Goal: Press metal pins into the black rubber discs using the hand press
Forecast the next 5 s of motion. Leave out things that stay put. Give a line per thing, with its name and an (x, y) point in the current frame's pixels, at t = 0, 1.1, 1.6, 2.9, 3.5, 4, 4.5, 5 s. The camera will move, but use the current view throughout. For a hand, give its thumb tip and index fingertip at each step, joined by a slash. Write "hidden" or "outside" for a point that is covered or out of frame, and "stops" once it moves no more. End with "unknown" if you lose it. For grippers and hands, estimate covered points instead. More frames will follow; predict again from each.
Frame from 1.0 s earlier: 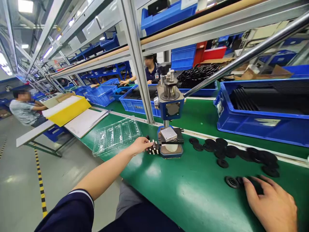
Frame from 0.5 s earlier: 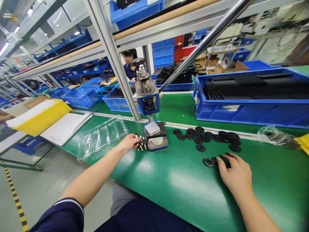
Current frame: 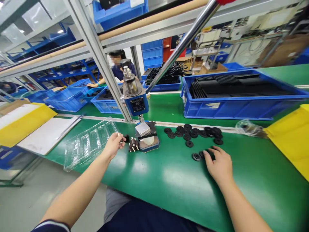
metal pin with dark sleeve: (118, 137) (150, 163) (153, 166) (151, 163) (149, 163) (150, 163) (151, 164) (152, 167)
flat black rubber disc: (211, 154) (211, 145) (167, 155) (153, 162) (150, 161) (151, 162) (152, 163) (152, 166)
black disc with raised hub: (189, 144) (189, 144) (189, 144) (188, 144) (180, 154) (171, 158) (171, 159) (156, 168)
left hand: (125, 134)/(123, 136) (154, 168)/(154, 162) (156, 170)/(156, 164) (154, 166)/(152, 164) (153, 166)/(152, 164) (153, 167)/(153, 166) (154, 167)/(153, 167) (153, 170)/(155, 161)
right hand: (205, 152)/(207, 150) (202, 148)/(210, 145) (164, 155)/(167, 151) (176, 152)/(180, 145) (174, 154)/(173, 150) (164, 160)/(167, 153) (165, 159)/(169, 154) (152, 170)/(152, 160)

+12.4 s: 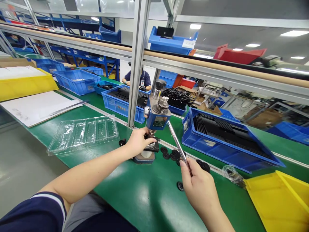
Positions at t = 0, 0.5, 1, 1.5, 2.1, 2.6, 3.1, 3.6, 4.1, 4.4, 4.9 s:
metal pin with dark sleeve: (147, 135) (148, 136) (149, 136) (146, 141) (152, 187) (149, 187) (147, 193) (148, 195) (148, 196) (144, 201) (144, 202)
flat black rubber disc: (147, 137) (148, 137) (149, 137) (145, 143) (150, 187) (148, 187) (146, 191) (147, 193) (147, 195) (143, 198) (143, 198)
black disc with raised hub: hidden hidden hidden hidden (152, 187) (149, 187) (147, 193) (147, 194) (148, 196) (144, 200) (144, 201)
steel press lever with red knob: (179, 146) (180, 146) (180, 147) (211, 139) (216, 104) stops
left hand: (156, 140)/(151, 137) (156, 140)/(151, 137) (157, 140)/(152, 137) (152, 146)/(149, 145) (150, 180)/(154, 187) (147, 182)/(151, 187) (144, 183)/(148, 188) (144, 184)/(148, 192) (145, 181)/(145, 201) (147, 179)/(141, 202) (147, 179)/(140, 200)
right hand: (181, 164)/(180, 162) (183, 163)/(182, 164) (181, 164)/(182, 162) (224, 170)/(261, 154) (150, 197)/(154, 181) (154, 199)/(158, 183) (157, 204)/(155, 197) (154, 203)/(153, 198) (153, 206)/(152, 204) (146, 213)/(145, 212) (147, 212)/(147, 212)

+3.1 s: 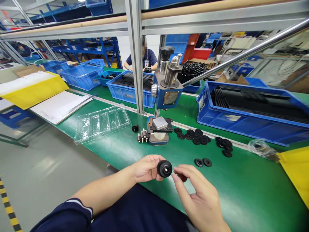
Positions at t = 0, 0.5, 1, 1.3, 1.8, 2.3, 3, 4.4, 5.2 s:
metal pin with dark sleeve: (166, 169) (166, 171) (167, 172) (163, 176) (163, 177) (160, 173) (162, 180) (159, 178) (131, 128)
flat black rubber disc: (164, 168) (165, 170) (165, 171) (162, 174) (162, 174) (162, 177) (162, 178) (161, 179) (134, 127)
black disc with raised hub: (166, 169) (166, 170) (167, 172) (163, 176) (163, 176) (164, 179) (163, 180) (162, 180) (135, 126)
left hand: (161, 161)/(166, 165) (161, 162)/(166, 169) (162, 160)/(165, 176) (164, 158)/(160, 177) (164, 157)/(159, 176) (161, 159)/(158, 175) (156, 161)/(161, 178) (159, 162)/(158, 180) (134, 127)/(132, 127)
right hand: (177, 178)/(174, 172) (174, 177)/(172, 173) (172, 180)/(172, 178) (167, 186)/(165, 184) (167, 184)/(167, 185) (167, 181)/(169, 187) (170, 185)/(171, 186) (167, 183)/(168, 188) (195, 171)/(200, 168)

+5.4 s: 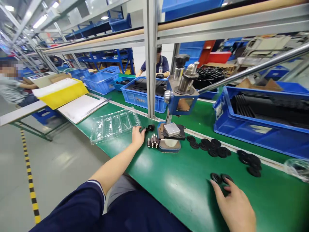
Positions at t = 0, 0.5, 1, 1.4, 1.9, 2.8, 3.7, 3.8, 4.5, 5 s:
metal pin with dark sleeve: hidden hidden hidden (152, 138) (172, 171) (168, 172) (168, 171) (170, 170) (167, 168) (168, 174)
flat black rubber disc: (195, 144) (195, 144) (195, 144) (195, 144) (195, 145) (180, 169) (170, 170) (171, 169) (168, 167) (170, 173)
black disc with raised hub: (216, 178) (216, 178) (216, 178) (216, 178) (216, 178) (216, 178) (216, 178) (216, 178) (188, 178) (181, 176)
left hand: (145, 130)/(144, 129) (154, 137)/(150, 137) (160, 142)/(154, 141) (155, 139)/(154, 140) (176, 179)/(173, 171) (173, 178)/(173, 172) (171, 175)/(170, 177) (171, 175)/(171, 175) (171, 174)/(169, 172) (172, 176)/(174, 174)
right hand: (213, 181)/(224, 180) (221, 183)/(226, 183) (222, 184)/(225, 184) (222, 184)/(224, 184) (189, 154)/(198, 146) (182, 170)/(183, 173) (176, 185)/(172, 170) (185, 184)/(184, 169) (184, 179)/(190, 172) (177, 179)/(182, 171)

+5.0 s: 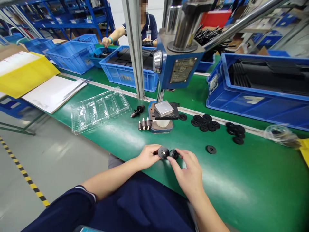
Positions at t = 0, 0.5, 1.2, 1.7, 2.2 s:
black disc with raised hub: (174, 154) (163, 155) (163, 156) (163, 155) (161, 152)
right hand: (171, 157)/(175, 149) (162, 160)/(166, 150) (162, 159)/(166, 150) (163, 160)/(167, 149) (178, 161)/(179, 155)

